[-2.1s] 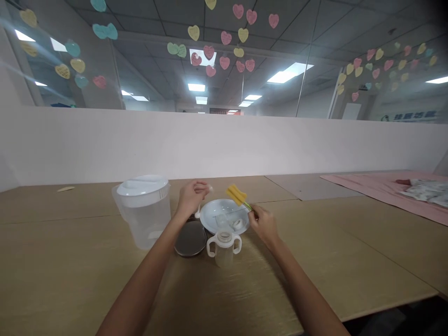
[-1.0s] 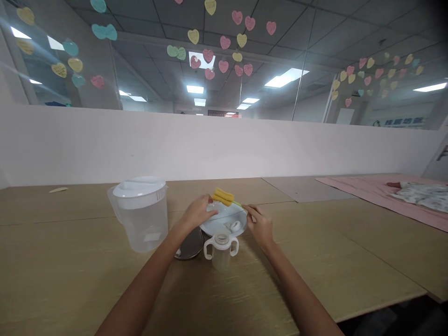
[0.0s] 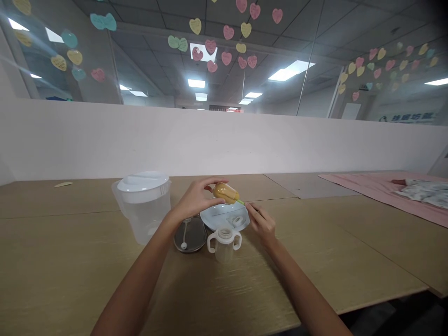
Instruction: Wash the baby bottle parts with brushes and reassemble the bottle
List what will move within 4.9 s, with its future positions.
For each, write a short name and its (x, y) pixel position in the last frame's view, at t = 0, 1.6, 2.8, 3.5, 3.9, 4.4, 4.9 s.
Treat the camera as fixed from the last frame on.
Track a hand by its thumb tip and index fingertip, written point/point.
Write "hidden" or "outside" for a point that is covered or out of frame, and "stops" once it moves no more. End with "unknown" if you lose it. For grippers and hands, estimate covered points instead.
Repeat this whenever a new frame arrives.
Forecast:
clear bottle cap: (223, 191) (194, 221) stops
left hand: (226, 201)/(230, 183) (195, 221)/(195, 208) unknown

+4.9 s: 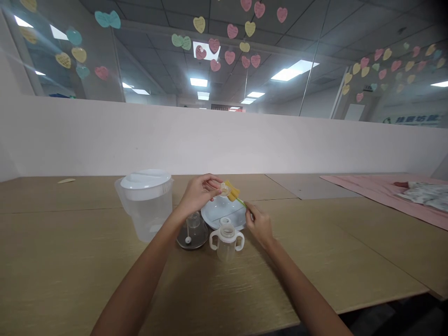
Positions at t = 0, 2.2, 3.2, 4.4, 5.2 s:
clear silicone nipple: (223, 189) hidden (198, 233) hidden hidden
white screw collar ring: (226, 221) hidden (218, 181) (190, 229) (193, 232)

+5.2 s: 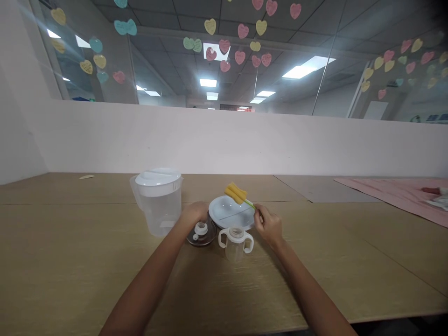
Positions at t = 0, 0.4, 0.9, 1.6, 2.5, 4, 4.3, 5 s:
yellow sponge brush with green handle: (243, 197) (243, 197) (243, 197) (253, 187) (249, 192) hidden (263, 236) (263, 234)
clear baby bottle with white handles: (235, 244) (235, 244) (235, 244) (236, 243) (218, 187) (252, 246) (242, 247) (242, 246)
left hand: (203, 225)/(208, 221) (204, 222)/(209, 220) (207, 223)/(210, 220) (239, 257)/(246, 231) (227, 193)/(225, 176) (267, 258)/(266, 235) (249, 253)/(254, 226) (197, 231)/(199, 227)
right hand: (258, 212)/(253, 208) (258, 212)/(254, 207) (259, 212)/(254, 207) (264, 208)/(259, 199) (263, 200)/(262, 208) (260, 226)/(262, 227) (258, 227)/(266, 236) (238, 211)/(238, 216)

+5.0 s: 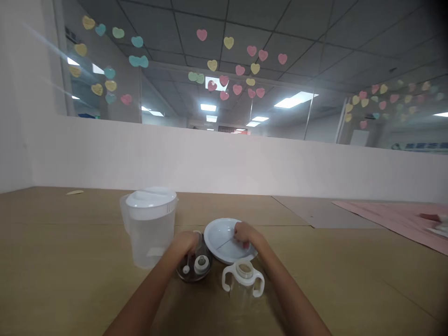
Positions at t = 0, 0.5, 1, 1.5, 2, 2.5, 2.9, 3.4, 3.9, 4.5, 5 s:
thin straw with weighted ball: (188, 261) (203, 236) (221, 208) (224, 213) (221, 274) (214, 263) (216, 202) (237, 198) (240, 200) (240, 204) (241, 211)
thin wire straw brush: (230, 240) (251, 198) (291, 185) (258, 194) (254, 194) (258, 191) (288, 181) (289, 181) (288, 188) (282, 192) (252, 197)
left hand: (192, 261)/(195, 256) (198, 227)/(200, 223) (226, 208)/(225, 208) (226, 210)/(227, 209) (215, 244)/(221, 237) (208, 260)/(209, 266) (216, 201)/(218, 200) (234, 197)/(236, 195) (235, 200)/(238, 196) (237, 202)/(239, 199) (242, 209)/(244, 209)
right hand: (238, 236)/(238, 242) (247, 202)/(243, 200) (248, 189)/(247, 183) (241, 195)/(238, 193) (246, 192)/(247, 190) (248, 190)/(249, 188) (249, 185)/(250, 183) (257, 184)/(254, 182) (254, 188)/(249, 187) (251, 192)/(246, 192) (242, 199)/(235, 197)

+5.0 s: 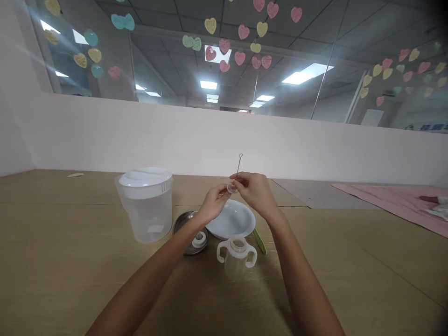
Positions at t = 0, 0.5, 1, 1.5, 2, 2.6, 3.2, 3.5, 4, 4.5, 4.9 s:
thin straw with weighted ball: (230, 191) (232, 201) (232, 198) (241, 185) (232, 187) (238, 182) (236, 186) (235, 197) (226, 200) (228, 202) (231, 212)
thin wire straw brush: (237, 173) (242, 180) (234, 183) (271, 170) (250, 179) (245, 177) (248, 175) (272, 180) (248, 200) (228, 221) (228, 221)
left hand: (237, 191)/(239, 191) (237, 197)/(238, 201) (237, 190)/(240, 191) (240, 188)/(244, 189) (234, 188)/(239, 190) (235, 184)/(237, 185) (236, 187)/(239, 188) (237, 192)/(237, 195) (226, 198)/(230, 198) (228, 199)/(230, 199) (210, 229)/(208, 226)
right hand: (236, 181)/(230, 179) (245, 173)/(241, 169) (233, 181)/(230, 183) (303, 150)/(303, 154) (270, 158)/(272, 164) (253, 168)/(252, 171) (258, 163)/(258, 173) (301, 163)/(302, 171) (257, 185)/(257, 186) (231, 201)/(227, 197) (233, 212)/(229, 211)

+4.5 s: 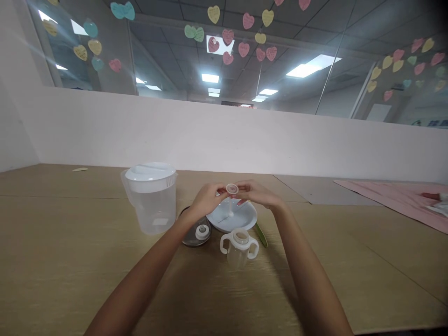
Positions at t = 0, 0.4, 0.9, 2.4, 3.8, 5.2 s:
clear baby bottle with white handles: (239, 248) (239, 248) (239, 248) (239, 248) (230, 238) (230, 239)
thin straw with weighted ball: (230, 196) (233, 206) (226, 214) (238, 248) hidden hidden
white screw collar ring: (202, 231) (202, 231) (202, 232) (230, 191) (237, 227) (237, 229)
left hand: (231, 193)/(233, 194) (212, 222)/(211, 219) (203, 232)/(200, 229) (224, 192)/(222, 193) (233, 244)/(231, 224) (233, 247)/(232, 222)
right hand: (234, 195)/(229, 191) (235, 206)/(231, 204) (232, 218)/(230, 219) (222, 192)/(216, 186) (237, 230)/(234, 218) (234, 230)/(233, 223)

